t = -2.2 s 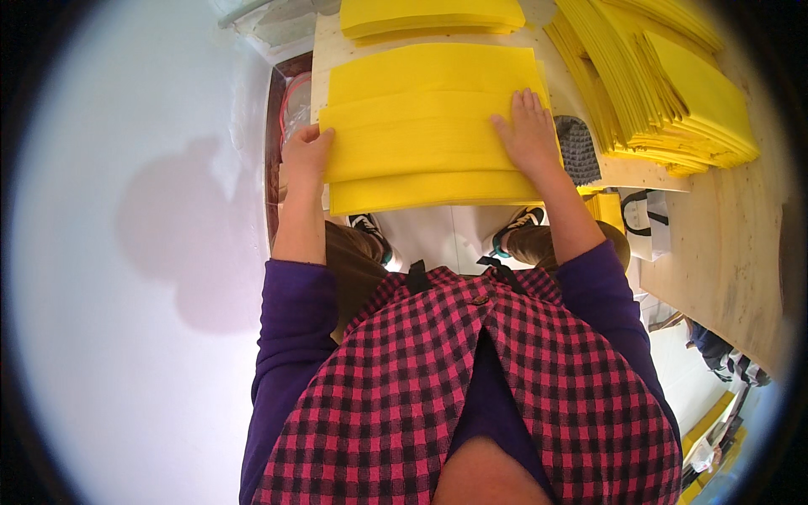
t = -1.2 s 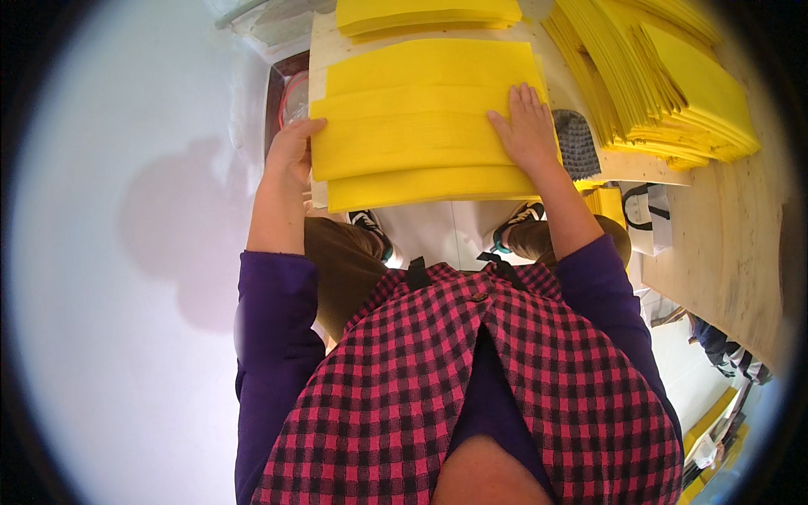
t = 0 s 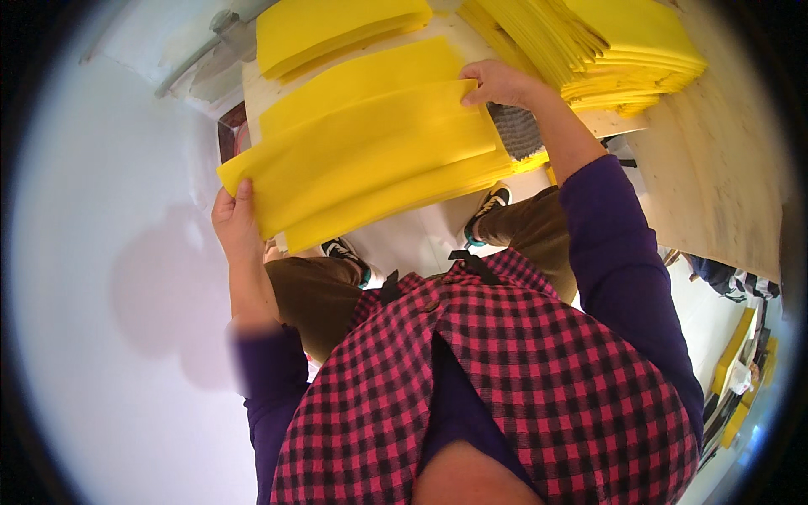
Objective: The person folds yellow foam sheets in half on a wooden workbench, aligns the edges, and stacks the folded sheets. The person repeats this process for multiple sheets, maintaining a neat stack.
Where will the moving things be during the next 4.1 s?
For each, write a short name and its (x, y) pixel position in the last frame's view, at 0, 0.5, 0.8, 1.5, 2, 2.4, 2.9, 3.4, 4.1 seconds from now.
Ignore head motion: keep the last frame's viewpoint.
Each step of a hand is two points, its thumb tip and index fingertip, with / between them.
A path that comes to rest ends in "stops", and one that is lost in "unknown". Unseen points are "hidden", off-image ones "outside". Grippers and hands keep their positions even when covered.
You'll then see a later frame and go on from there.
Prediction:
folded yellow foam sheet: (366, 148) (339, 135) (336, 112) outside outside (594, 15) (628, 20) stops
left hand: (243, 178)/(249, 171) (203, 207)/(205, 195) (167, 226)/(167, 206) outside (510, 1)/outside (517, 19)/(547, 11) (538, 21)/(570, 17) (546, 29)/(572, 22) (553, 27)/(580, 15)
right hand: (464, 102)/(461, 84) (466, 83)/(463, 76) (494, 46)/(490, 39) unknown

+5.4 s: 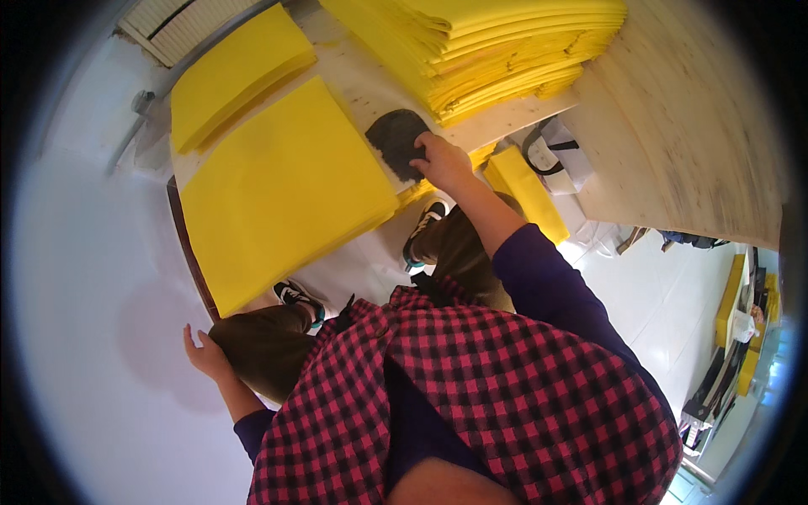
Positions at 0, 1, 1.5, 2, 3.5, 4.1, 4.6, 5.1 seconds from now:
dark gray knitted cloth: (399, 141) (410, 138) (401, 144) (401, 144) (401, 144) (406, 139) (401, 143) (376, 146)
left hand: (197, 328)/(186, 323) (215, 324)/(206, 319) (192, 297)/(194, 281) (194, 251)/(206, 234) (186, 216)/(197, 207) (185, 270)/(181, 257) (191, 287)/(188, 275) (194, 282)/(193, 274)
right hand: (415, 158)/(422, 151) (425, 140)/(430, 140) (389, 171)/(401, 145) (383, 181)/(392, 151) (341, 105)/(344, 111) (404, 153)/(405, 127) (410, 143)/(415, 132) (417, 130)/(412, 123)

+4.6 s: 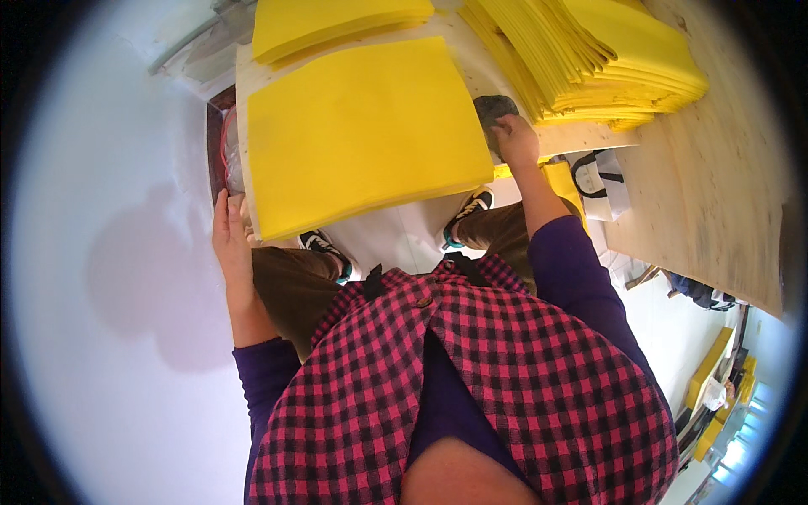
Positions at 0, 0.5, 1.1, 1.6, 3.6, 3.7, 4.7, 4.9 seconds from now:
left hand: (231, 204)/(227, 191) (240, 198)/(239, 189) (274, 115)/(272, 111) (278, 114)/(276, 109) (264, 154)/(268, 141) (265, 160)/(270, 144) unknown
right hand: (494, 128)/(499, 121) (517, 119)/(513, 111) (422, 76)/(420, 67) (430, 84)/(429, 75) (448, 124)/(446, 107) (453, 128)/(450, 110) (456, 165)/(458, 135) (465, 159)/(469, 130)

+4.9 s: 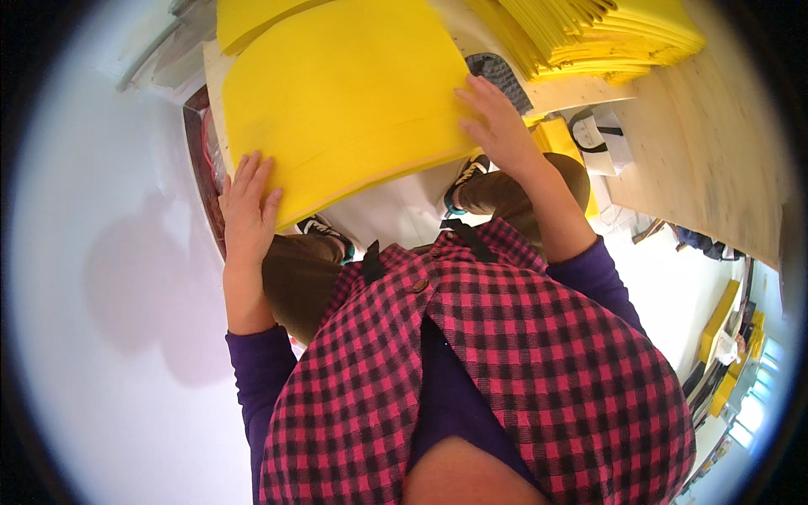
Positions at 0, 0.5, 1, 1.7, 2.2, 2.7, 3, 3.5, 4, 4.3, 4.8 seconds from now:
left hand: (275, 189)/(267, 159) (238, 184)/(228, 168) (241, 182)/(237, 169) (236, 197)/(237, 178) (239, 196)/(238, 178) (239, 194)/(237, 178) (237, 197)/(234, 182) (232, 202)/(227, 184) (256, 181)/(241, 158) (287, 163)/(276, 133) (393, 111)/(390, 82)
right hand: (461, 122)/(461, 92) (504, 92)/(488, 84) (489, 101)/(476, 90) (500, 103)/(484, 94) (497, 98)/(481, 88) (505, 89)/(498, 80) (487, 100)/(501, 77) (495, 102)/(496, 86) (483, 103)/(474, 87) (493, 102)/(484, 89) (494, 121)/(487, 106)

